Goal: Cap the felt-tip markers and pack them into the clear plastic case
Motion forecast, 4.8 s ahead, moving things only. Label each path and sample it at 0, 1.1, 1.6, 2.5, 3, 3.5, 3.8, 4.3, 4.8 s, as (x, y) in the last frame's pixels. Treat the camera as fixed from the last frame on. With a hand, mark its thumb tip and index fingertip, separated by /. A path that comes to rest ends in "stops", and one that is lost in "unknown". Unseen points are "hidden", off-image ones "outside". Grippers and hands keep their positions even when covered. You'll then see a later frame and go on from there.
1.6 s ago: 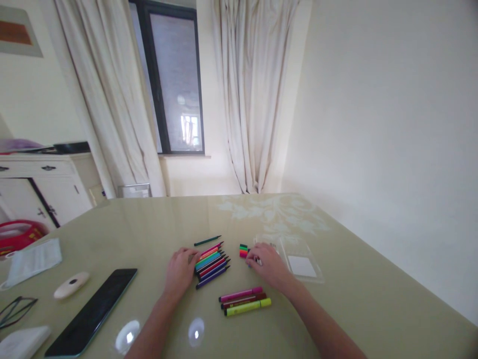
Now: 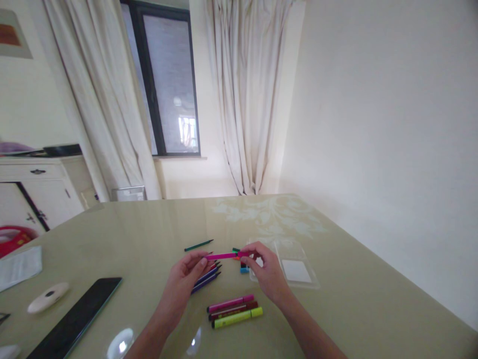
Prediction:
magenta marker: (224, 256) (227, 295) (230, 298) stops
orange marker: (199, 259) (199, 259) (194, 256) (195, 250) (215, 257) (224, 262) (224, 264) (227, 275) (228, 294)
orange marker cap: (234, 256) (234, 256) (234, 254) (231, 260) (246, 253) (241, 259) (239, 263) hidden hidden
left hand: (208, 258)/(209, 254) (200, 283)/(201, 258) (187, 259)/(190, 258) (188, 250)/(192, 250) (209, 259)/(211, 256) (216, 264)/(216, 261) (215, 265)/(215, 262) (195, 256)/(196, 254) (184, 263)/(186, 263)
right hand: (243, 255)/(240, 253) (242, 287)/(240, 290) (236, 257)/(235, 260) (238, 259)/(232, 259) (247, 253)/(245, 250) (242, 258)/(239, 255) (239, 263)/(237, 260) (244, 269)/(241, 270) (240, 254)/(238, 255)

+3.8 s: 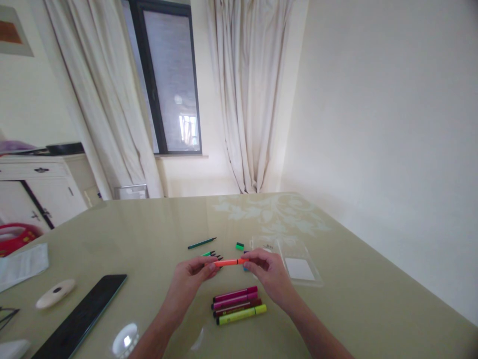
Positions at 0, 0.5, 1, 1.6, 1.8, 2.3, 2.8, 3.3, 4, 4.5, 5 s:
orange marker: (229, 262) (232, 274) (233, 298) stops
bright green marker: (202, 259) (202, 259) (200, 257) (209, 249) (207, 248) (219, 256) (221, 257) (227, 263) (240, 285) (234, 293) (234, 293)
light blue marker: (200, 263) (200, 263) (200, 263) (200, 263) (200, 263) (200, 263) (200, 263) (200, 263) (200, 263) (201, 262) (201, 250)
bright green marker cap: (239, 248) (239, 248) (239, 248) (237, 259) (235, 266) (242, 251) (241, 253) (239, 260) hidden hidden hidden
light blue marker cap: (247, 269) (247, 269) (247, 269) (247, 269) (247, 269) (247, 269) (247, 269) hidden hidden hidden (245, 256)
left hand: (220, 264)/(219, 261) (199, 254)/(200, 253) (188, 261)/(190, 261) (201, 252)/(201, 249) (200, 252)/(201, 248) (212, 258)/(212, 254) (214, 260)/(214, 255) (219, 264)/(219, 259) (243, 301)/(241, 286) (190, 261)/(194, 263) (194, 253)/(196, 252)
right hand: (244, 262)/(241, 258) (248, 267)/(245, 268) (243, 253)/(241, 254) (241, 258)/(240, 258) (239, 265)/(237, 264) (246, 254)/(241, 250) (244, 254)/(238, 252) (243, 257)/(238, 260) (247, 267)/(245, 272) (248, 267)/(245, 268) (244, 257)/(241, 255)

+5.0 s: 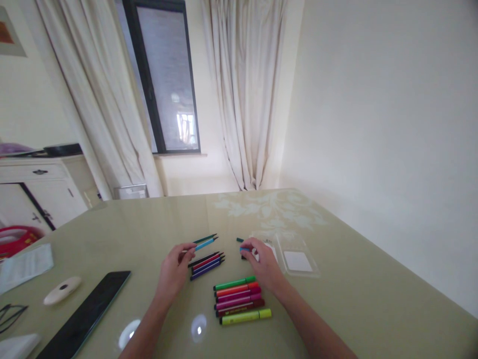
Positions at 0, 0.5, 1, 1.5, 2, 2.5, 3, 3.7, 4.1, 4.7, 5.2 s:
light blue marker: (202, 245) (224, 253) (228, 258) (228, 257) (228, 263) (228, 269) (228, 274) (227, 284) stops
black marker: (202, 259) (202, 259) (202, 259) (202, 259) (202, 259) (202, 259) (202, 259) (210, 255) (207, 253) (227, 258) (230, 265)
left hand: (195, 249)/(197, 248) (215, 254)/(215, 251) (221, 262)/(222, 257) (223, 263)/(225, 258) (227, 272)/(229, 274) (227, 273)/(227, 274) (227, 271)/(228, 271) (203, 258)/(208, 260) (200, 256)/(204, 253) (219, 262)/(223, 258) (226, 266)/(229, 265)
right hand: (243, 251)/(240, 249) (240, 252)/(239, 249) (239, 258)/(237, 256) (236, 259)/(235, 254) (228, 263)/(231, 272) (228, 266)/(231, 274) (229, 262)/(231, 270) (243, 261)/(242, 263) (241, 253)/(239, 252) (237, 256)/(236, 256) (237, 260)/(237, 260)

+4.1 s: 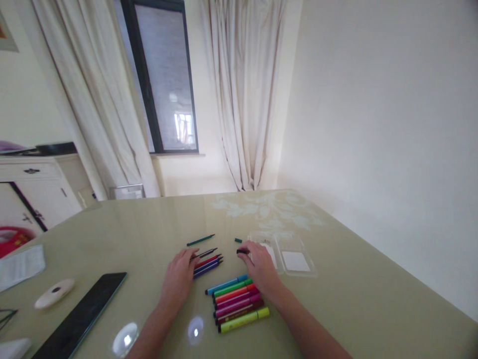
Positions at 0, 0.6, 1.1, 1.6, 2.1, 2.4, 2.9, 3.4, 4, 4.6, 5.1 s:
black marker: (205, 253) (226, 259) (229, 265) (225, 275) stops
red marker: (208, 261) hidden hidden (209, 256) (214, 252) (216, 256) (227, 259) (224, 267) (220, 280) stops
purple marker: (207, 270) hidden hidden hidden hidden hidden hidden (206, 260) (204, 254) (219, 253) (225, 259)
left hand: (198, 256)/(202, 254) (218, 263)/(222, 259) (224, 267)/(228, 266) (201, 259)/(203, 260) (208, 254)/(213, 251) (212, 257)/(217, 254) (218, 262)/(223, 260) (206, 260)/(209, 254) (197, 258)/(200, 257) (213, 257)/(217, 255) (216, 262)/(220, 260)
right hand: (240, 254)/(237, 253) (235, 257)/(234, 257) (236, 261)/(235, 261) (239, 264)/(239, 267) (242, 259)/(240, 264) (242, 256)/(239, 257) (235, 256)/(232, 260) (235, 264)/(232, 266) (245, 243)/(244, 247) (238, 250)/(234, 250) (234, 257)/(228, 257)

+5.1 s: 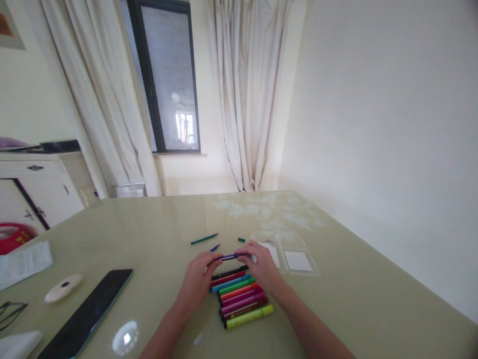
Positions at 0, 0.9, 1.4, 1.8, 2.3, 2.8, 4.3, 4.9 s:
yellow-green marker: (249, 317) (249, 317) (249, 317) (249, 317) (249, 317) (249, 317) (249, 317) (263, 305)
magenta marker: (241, 297) (241, 297) (241, 297) (241, 297) (241, 297) (241, 297) (241, 297) (253, 290)
orange marker: (240, 291) (240, 291) (240, 291) (240, 291) (240, 291) (240, 291) (240, 291) (252, 285)
bright green marker: (237, 286) (237, 286) (237, 286) (237, 286) (237, 286) (237, 286) (237, 286) (250, 279)
purple marker: (229, 257) (229, 280) (229, 280) (229, 280) (229, 280) (229, 280) hidden hidden
dark blue marker: (214, 248) (209, 253) (225, 256) (230, 260) (228, 259) (228, 259) (228, 259) (216, 263)
dark green marker: (204, 238) (204, 238) (204, 238) (204, 238) (207, 239) (215, 246) (240, 264) hidden
dark green marker cap: (241, 240) (241, 240) (241, 240) (241, 240) (241, 240) (249, 247) hidden hidden
left hand: (221, 260)/(224, 259) (204, 255)/(206, 255) (219, 257)/(220, 257) (223, 259)/(226, 261) (199, 253)/(200, 240) (208, 249)/(211, 249) (227, 265)/(232, 257) (261, 292)/(241, 258)
right hand: (238, 256)/(233, 256) (245, 252)/(241, 253) (239, 252)/(236, 253) (238, 256)/(235, 259) (239, 247)/(235, 250) (246, 248)/(244, 245) (244, 266)/(239, 265) (255, 252)/(251, 247)

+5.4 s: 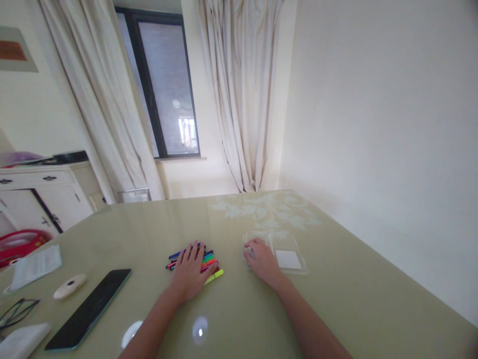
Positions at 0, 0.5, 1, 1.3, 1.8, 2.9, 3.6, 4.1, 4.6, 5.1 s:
yellow-green marker: (214, 276) (204, 282) (204, 281) (208, 278) (211, 268) (231, 249) (245, 261) (236, 270) (235, 267) (235, 271)
brown marker: (232, 306) (232, 306) (204, 274) (208, 271) hidden hidden (200, 270) (200, 270) (200, 270) (214, 268)
pink marker: (231, 300) (231, 300) (203, 270) (207, 267) hidden hidden (199, 266) stops
magenta marker: (220, 278) (201, 269) (205, 266) (209, 264) hidden hidden (199, 263) stops
orange marker: (219, 273) (200, 265) (204, 263) (207, 261) hidden (198, 260) stops
bright green marker: (208, 258) (200, 261) (204, 258) (206, 256) hidden (195, 255) stops
light blue marker: (225, 281) (225, 281) (203, 253) (204, 251) hidden (194, 253) stops
dark blue marker: (181, 253) (194, 246) (198, 243) (198, 243) (190, 244) stops
clear plastic case: (274, 252) (272, 252) (265, 252) (264, 252) (260, 252) (252, 262) stops
left hand: (216, 264)/(204, 246) (183, 245)/(177, 243) (190, 245)/(187, 241) (192, 246)/(189, 243) (215, 267)/(210, 246) (221, 265)/(223, 266) (233, 295)/(240, 279) (234, 293)/(239, 283) (235, 291)/(240, 285) (210, 268)/(211, 271)
right hand: (248, 252)/(244, 248) (244, 255)/(239, 250) (237, 260)/(233, 253) (237, 259)/(234, 254) (237, 262)/(230, 257) (243, 234)/(242, 235) (247, 237)/(246, 238) (236, 249)/(234, 248) (237, 257)/(233, 258) (238, 250)/(235, 251)

